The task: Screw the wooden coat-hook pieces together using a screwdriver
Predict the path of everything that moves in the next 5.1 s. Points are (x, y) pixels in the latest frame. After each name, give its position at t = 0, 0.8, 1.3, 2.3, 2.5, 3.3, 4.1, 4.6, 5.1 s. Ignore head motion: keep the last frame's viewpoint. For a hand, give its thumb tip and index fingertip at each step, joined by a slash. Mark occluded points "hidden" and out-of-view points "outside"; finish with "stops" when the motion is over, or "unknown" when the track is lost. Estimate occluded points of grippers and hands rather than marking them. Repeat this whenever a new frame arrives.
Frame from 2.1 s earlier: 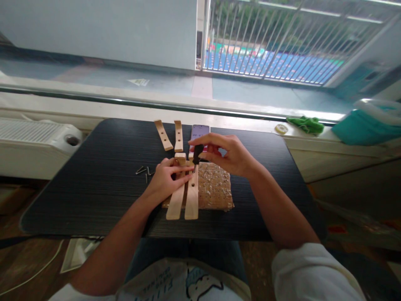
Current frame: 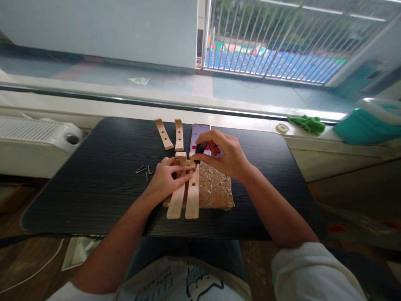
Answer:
right hand: (193, 155)/(194, 147) (201, 155)/(194, 149) (200, 154)/(187, 148) (195, 156)/(194, 144) (194, 156)/(196, 145) (193, 155)/(203, 147) (193, 155)/(197, 146) (205, 152)/(198, 143) (204, 151)/(189, 146)

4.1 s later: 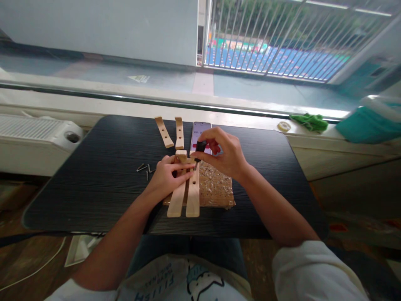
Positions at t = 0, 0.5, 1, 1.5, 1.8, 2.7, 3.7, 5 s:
right hand: (193, 153)/(197, 144) (205, 150)/(198, 141) (204, 150)/(189, 144) (197, 154)/(192, 144) (197, 154)/(196, 144) (194, 154)/(201, 144) (207, 150)/(200, 144) (198, 153)/(193, 144)

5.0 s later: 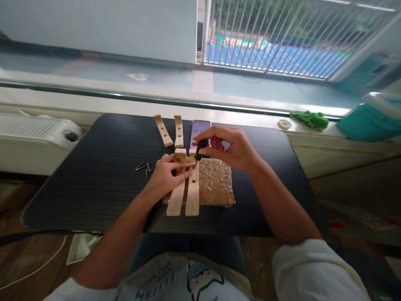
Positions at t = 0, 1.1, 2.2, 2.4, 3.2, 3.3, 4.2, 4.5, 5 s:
right hand: (198, 151)/(193, 142) (193, 152)/(204, 145) (207, 150)/(201, 140) (206, 151)/(201, 141) (201, 152)/(198, 142) (201, 152)/(198, 142) (197, 153)/(201, 141) (194, 154)/(204, 141) (193, 154)/(205, 141)

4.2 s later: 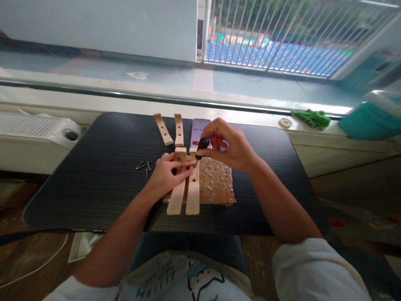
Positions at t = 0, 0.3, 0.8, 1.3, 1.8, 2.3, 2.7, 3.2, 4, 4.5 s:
right hand: (197, 152)/(202, 140) (194, 153)/(204, 140) (193, 153)/(206, 139) (194, 151)/(200, 141) (207, 148)/(201, 140) (206, 147)/(192, 143) (203, 150)/(195, 141) (198, 153)/(196, 142) (196, 152)/(204, 145) (195, 153)/(204, 145)

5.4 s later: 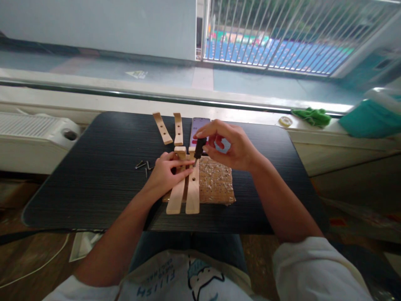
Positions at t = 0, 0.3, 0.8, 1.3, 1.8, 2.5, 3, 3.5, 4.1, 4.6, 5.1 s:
right hand: (205, 146)/(197, 141) (207, 147)/(198, 141) (203, 146)/(193, 138) (198, 148)/(199, 139) (196, 150)/(203, 141) (195, 149)/(208, 143) (195, 151)/(202, 137) (206, 149)/(202, 144) (204, 150)/(193, 139) (201, 149)/(189, 143) (199, 148)/(191, 142)

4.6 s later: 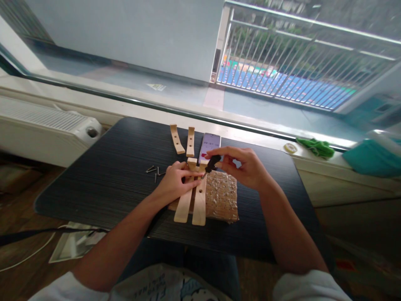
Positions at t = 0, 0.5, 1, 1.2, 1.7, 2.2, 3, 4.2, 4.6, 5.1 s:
right hand: (215, 164)/(205, 157) (214, 163)/(207, 156) (212, 163)/(210, 155) (210, 164)/(212, 156) (208, 164)/(217, 159) (208, 164)/(220, 158) (215, 163)/(211, 156) (214, 163)/(209, 155) (210, 164)/(212, 156) (208, 162)/(221, 159)

